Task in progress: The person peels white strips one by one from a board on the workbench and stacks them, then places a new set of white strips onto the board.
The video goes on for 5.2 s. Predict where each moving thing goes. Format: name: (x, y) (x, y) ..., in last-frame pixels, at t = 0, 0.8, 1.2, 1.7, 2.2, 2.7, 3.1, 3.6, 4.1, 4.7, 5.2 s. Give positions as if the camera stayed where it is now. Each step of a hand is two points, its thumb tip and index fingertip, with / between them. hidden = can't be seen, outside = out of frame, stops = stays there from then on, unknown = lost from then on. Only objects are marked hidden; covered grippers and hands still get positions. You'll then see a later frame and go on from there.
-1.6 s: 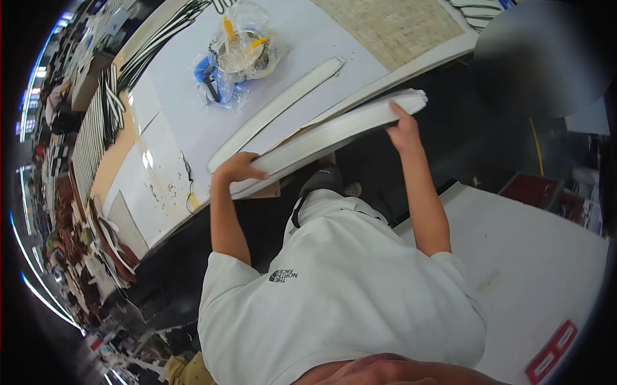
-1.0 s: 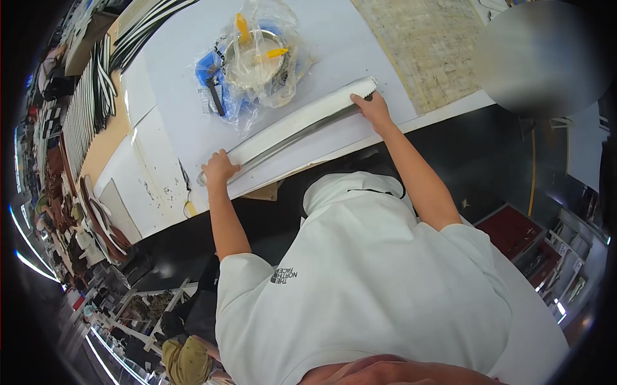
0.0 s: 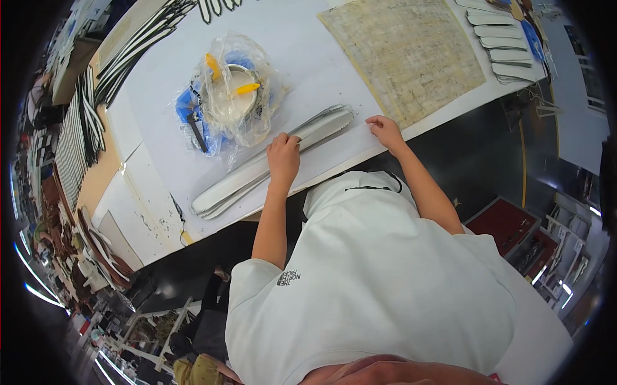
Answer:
long white strip: (268, 164) (275, 349) (320, 271) (391, 205) (444, 168) (483, 141) (433, 92) (428, 103) (400, 16) (393, 19) (391, 18)
left hand: (298, 147)/(299, 142) (293, 378)/(284, 383) (330, 279)/(322, 275) (411, 214)/(402, 206) (470, 178)/(461, 170) (496, 147)/(490, 136) (417, 111)/(409, 104) (398, 122)/(390, 114) (340, 18)/(333, 19) (337, 24)/(331, 27) (335, 35)/(323, 29)
right hand: (371, 125)/(369, 123) (371, 123)/(368, 126) (388, 155)/(387, 157) (451, 192)/(449, 194) (478, 122)/(477, 119) (512, 124)/(497, 119) (471, 66)/(468, 63) (471, 69)/(470, 70) (456, 11)/(454, 15) (451, 16)/(451, 18) (454, 16)/(459, 17)

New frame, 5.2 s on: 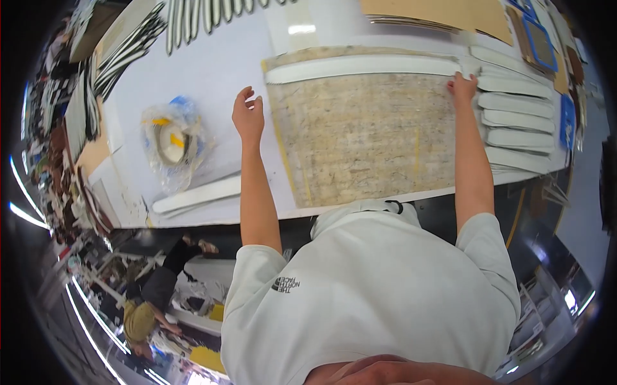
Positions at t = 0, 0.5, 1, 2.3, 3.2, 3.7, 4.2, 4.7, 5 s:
long white strip: hidden hidden hidden (374, 144) (377, 147) (379, 146) (377, 90) (374, 86) (372, 85)
long white strip: hidden hidden (223, 170) (373, 148) stops
left hand: (255, 101)/(245, 91) (220, 198)/(215, 182) (221, 190)/(216, 175) (295, 171)/(296, 164) (288, 167)/(287, 155) (287, 167)/(284, 164) (278, 104)/(274, 101) (278, 91)/(273, 95) (276, 92)/(271, 95)
right hand: (457, 73)/(466, 74) (392, 127)/(394, 119) (379, 137)/(381, 126) (449, 147)/(457, 133) (450, 147)/(457, 138) (464, 137)/(465, 130) (465, 89)/(463, 93) stops

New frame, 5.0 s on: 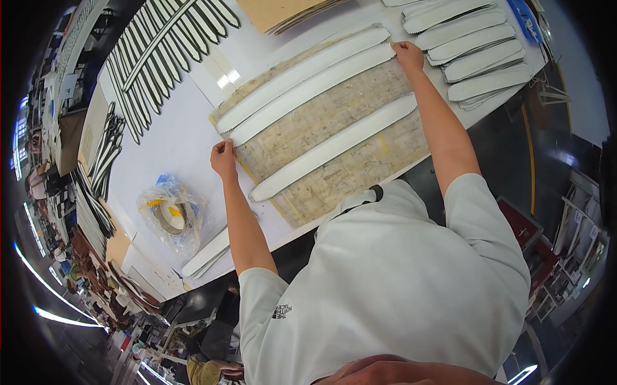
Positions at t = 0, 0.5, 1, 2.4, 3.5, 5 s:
long white strip: (334, 146) (334, 146) (338, 143) (316, 107) stops
long white strip: hidden hidden hidden (334, 144) (336, 143) (352, 173)
long white strip: (334, 148) (334, 148) (334, 148) (334, 148) (336, 145) (354, 175)
left hand: (229, 139)/(228, 143) (243, 167)/(233, 161) (269, 199)/(257, 190) (246, 159)/(243, 161) (263, 190)/(249, 181) (276, 223)/(275, 219)
right hand: (392, 44)/(395, 47) (406, 67)/(410, 62) (409, 104)/(414, 99) (397, 57)/(399, 58) (404, 100)/(408, 84) (430, 129)/(431, 124)

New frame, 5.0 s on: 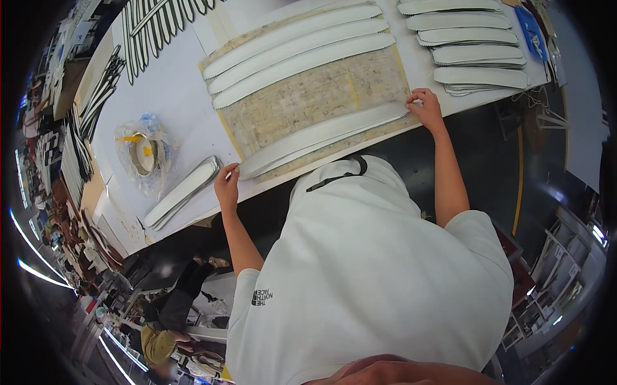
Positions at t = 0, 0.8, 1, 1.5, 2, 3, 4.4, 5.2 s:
long white strip: (322, 131) (307, 82) stops
long white strip: hidden (326, 137) (326, 137) (326, 137) (326, 137) (322, 131) (317, 99) (312, 95)
left hand: (237, 169)/(237, 166) (220, 114)/(219, 115) (221, 114)/(220, 115) (220, 114)/(220, 116) (219, 115)/(218, 116) (240, 170)/(238, 169) (230, 130)/(230, 137) (250, 183)/(241, 179)
right hand: (410, 101)/(411, 97) (390, 50)/(392, 49) (390, 48)/(394, 47) (393, 50)/(399, 48) (394, 52)/(400, 49) (405, 98)/(406, 98) (400, 66)/(402, 69) (403, 113)/(407, 103)

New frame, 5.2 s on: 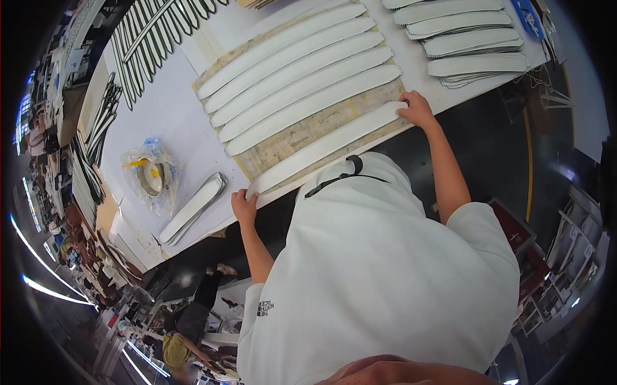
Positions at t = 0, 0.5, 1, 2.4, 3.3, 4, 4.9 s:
long white strip: (326, 146) (320, 121) (319, 120) (309, 118) stops
long white strip: hidden hidden hidden (183, 217) (186, 217) (179, 222) (291, 159)
left hand: (256, 195)/(246, 192) (239, 166)/(240, 169) (240, 166)/(240, 168) (205, 204)/(200, 193) (205, 203)/(201, 199) (196, 203)/(188, 195) (243, 193)/(241, 187)
right hand: (399, 112)/(403, 102) (399, 85)/(402, 86) (400, 83)/(403, 83) (355, 143)/(381, 143) (336, 149)/(346, 134) (208, 195)/(208, 184) (396, 108)/(397, 105)

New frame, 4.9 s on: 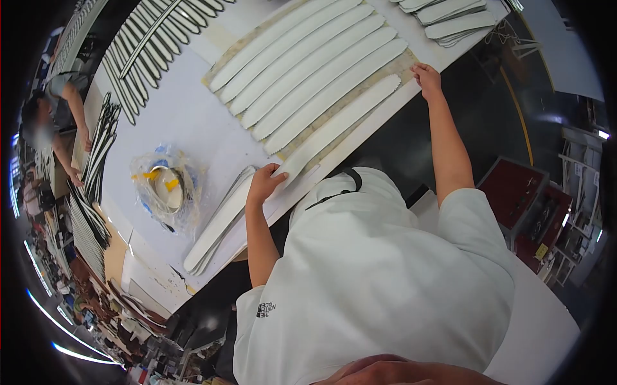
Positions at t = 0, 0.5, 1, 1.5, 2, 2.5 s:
long white strip: (330, 132) (342, 121) (350, 106) (350, 103) (345, 109) (345, 109)
left hand: (287, 176)/(282, 173) (286, 172)/(278, 166) (285, 160)/(277, 157) (282, 156)/(273, 155) (280, 157)/(269, 160) (261, 175)/(254, 173)
right hand: (412, 67)/(412, 65) (393, 84)/(398, 75) (408, 59)/(411, 59) (412, 54)/(414, 54) (413, 55)/(417, 52) (348, 43)/(345, 38)

